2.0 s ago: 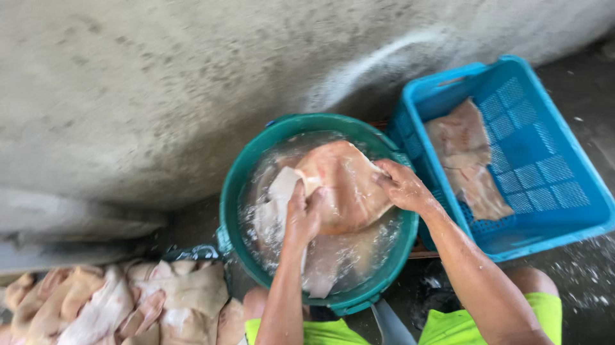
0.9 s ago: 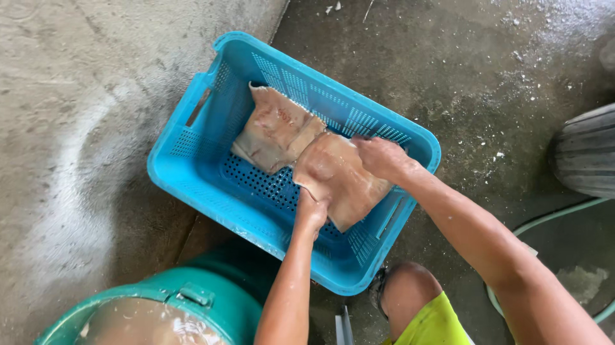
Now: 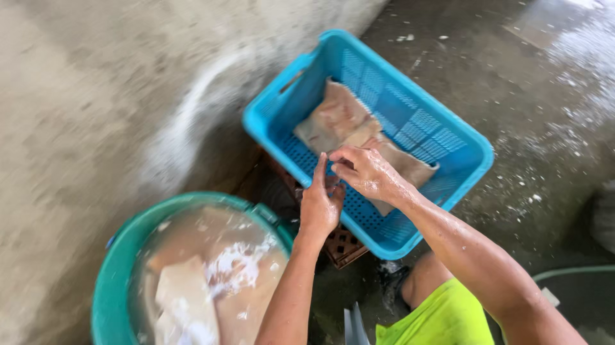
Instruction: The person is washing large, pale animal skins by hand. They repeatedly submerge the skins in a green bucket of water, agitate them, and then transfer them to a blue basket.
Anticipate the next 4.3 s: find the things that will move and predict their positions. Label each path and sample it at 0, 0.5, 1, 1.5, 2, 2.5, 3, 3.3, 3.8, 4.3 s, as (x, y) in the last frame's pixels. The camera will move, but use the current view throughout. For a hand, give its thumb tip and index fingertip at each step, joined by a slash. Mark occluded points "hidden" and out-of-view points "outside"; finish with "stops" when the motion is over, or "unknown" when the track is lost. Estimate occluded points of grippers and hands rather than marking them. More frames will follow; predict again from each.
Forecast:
pale animal skin with red stamp marks: (185, 302) (185, 302) (199, 264) (202, 283) (212, 254) (206, 261) (224, 267) (223, 264) (223, 289) (230, 265)
left hand: (341, 188)/(321, 155) (178, 303)/(145, 286) (160, 315)/(167, 290) (137, 316)/(145, 297) (176, 305)/(149, 304) (175, 303)/(146, 303) (185, 297)/(160, 294) (186, 304)/(150, 295) (157, 327)/(134, 309) (187, 300)/(167, 289)
right hand: (336, 170)/(334, 158) (186, 283)/(185, 264) (182, 285)/(185, 274) outside/(137, 338) (209, 263)/(208, 244) (197, 264)/(203, 249) (205, 252)/(203, 238) (264, 280)/(245, 249) (217, 321)/(212, 308) (190, 263)/(176, 238)

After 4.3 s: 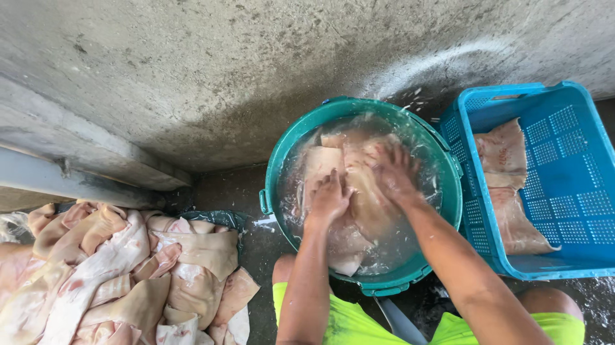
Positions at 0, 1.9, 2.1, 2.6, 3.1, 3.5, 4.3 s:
pale animal skin with red stamp marks: (370, 192) (357, 193) (352, 192) (355, 196) (360, 188) (406, 183) (537, 209)
left hand: (350, 185)/(332, 169) (336, 200)/(330, 182) (339, 196)/(324, 169) (334, 201)/(332, 188) (350, 203)/(355, 186) (401, 182)/(396, 158) (547, 215)/(520, 186)
right hand: (371, 164)/(381, 140) (375, 163)/(352, 161) (355, 177)/(355, 162) (346, 176)/(355, 166) (359, 182)/(362, 177) (443, 175)/(442, 169) (600, 209)/(602, 200)

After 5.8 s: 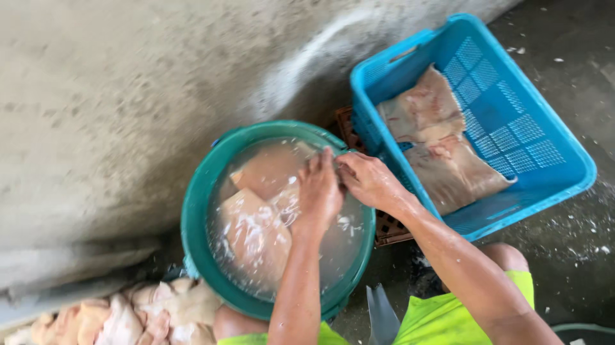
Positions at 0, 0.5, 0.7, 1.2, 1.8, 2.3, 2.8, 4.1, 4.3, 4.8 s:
tan animal skin with white underside: (255, 235) (259, 217) (277, 209) (294, 193) (282, 197) (264, 176) (297, 224) (262, 220) (259, 217) (255, 208)
left hand: (339, 182)/(323, 148) (257, 225)/(231, 220) (261, 217)/(246, 205) (267, 220)/(242, 200) (263, 214)/(236, 196) (232, 199)/(250, 189) (255, 225)/(244, 210) (234, 211)/(235, 200) (241, 213)/(242, 197) (233, 205)/(226, 198)
right hand: (343, 173)/(340, 160) (278, 238)/(282, 212) (287, 211)/(294, 206) (283, 210)/(279, 187) (281, 192)/(284, 177) (265, 194)/(264, 183) (288, 200)/(286, 183) (277, 258)/(275, 206) (268, 258)/(267, 213) (295, 210)/(298, 203)

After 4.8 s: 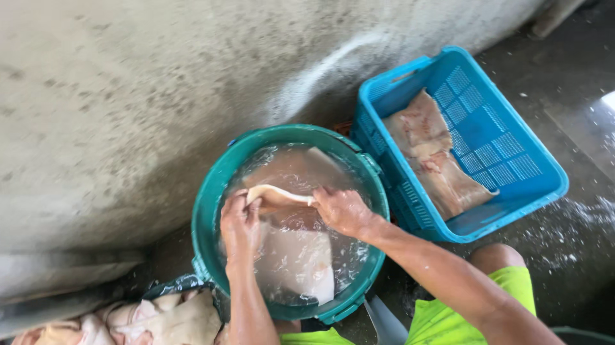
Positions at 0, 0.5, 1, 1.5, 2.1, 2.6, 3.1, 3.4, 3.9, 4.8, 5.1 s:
tan animal skin with white underside: (282, 201) (448, 101) (417, 137) (407, 140) (398, 129) stops
pale rectangular animal skin: (300, 261) (300, 261) (300, 261) (300, 261) (300, 261) (300, 261) (310, 261) (296, 210) (296, 208) (296, 212) (300, 204)
left hand: (258, 199)/(251, 192) (425, 79)/(412, 76) (406, 116)/(398, 114) (402, 131)/(398, 109) (386, 115)/(381, 84) (291, 210)/(273, 187) (282, 235)/(246, 210) (258, 212)/(263, 199) (284, 221)/(269, 210) (269, 215)/(244, 203) (276, 214)/(258, 203)
right hand: (318, 205)/(320, 198) (481, 127)/(482, 115) (442, 150)/(441, 146) (425, 170)/(424, 147) (393, 117)/(399, 91) (307, 199)/(303, 169) (308, 250)/(292, 225) (310, 216)/(302, 201) (290, 201)/(286, 179) (296, 216)/(287, 199) (289, 208)/(290, 204)

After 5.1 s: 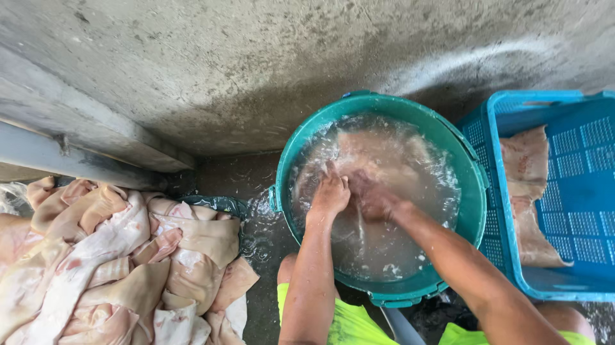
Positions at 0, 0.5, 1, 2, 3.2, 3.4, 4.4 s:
pale rectangular animal skin: (370, 182) (368, 171) (363, 193) (353, 203) (536, 193) outside (540, 232)
left hand: (344, 182)/(328, 164) (354, 169)/(328, 136) (338, 170)/(313, 164) (327, 187)/(324, 176) (525, 270)/(528, 152) (596, 238)/outside (523, 217)/(538, 196)
right hand: (358, 181)/(357, 178) (373, 170)/(381, 159) (367, 222)/(353, 205) (368, 190)/(369, 164) (560, 189)/(564, 175) outside (562, 250)/(565, 249)

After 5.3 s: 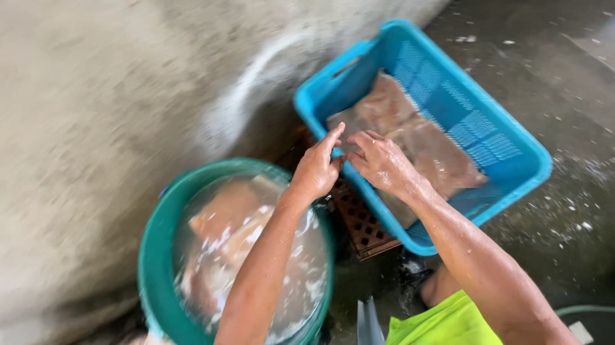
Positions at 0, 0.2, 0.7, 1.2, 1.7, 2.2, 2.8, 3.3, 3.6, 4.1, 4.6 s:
pale animal skin with red blotches: (245, 241) (245, 241) (249, 238) (223, 260) (210, 230) (239, 234) (233, 251) (197, 242) (239, 253) (234, 252) (233, 252)
left hand: (341, 163)/(341, 127) (267, 195)/(255, 168) (262, 247)/(238, 235) (216, 243)/(208, 230) (224, 255)/(226, 245) (237, 265)/(234, 253) (216, 255)/(214, 242) (205, 243)/(218, 226) (240, 256)/(211, 240) (232, 249)/(213, 231) (229, 252)/(203, 233)
right hand: (351, 160)/(350, 143) (284, 196)/(287, 176) (274, 233)/(273, 201) (257, 230)/(256, 221) (244, 193)/(241, 175) (238, 255)/(228, 227) (252, 218)/(259, 193) (226, 276)/(219, 267) (246, 228)/(244, 203) (244, 253)/(247, 238) (234, 257)/(230, 232)

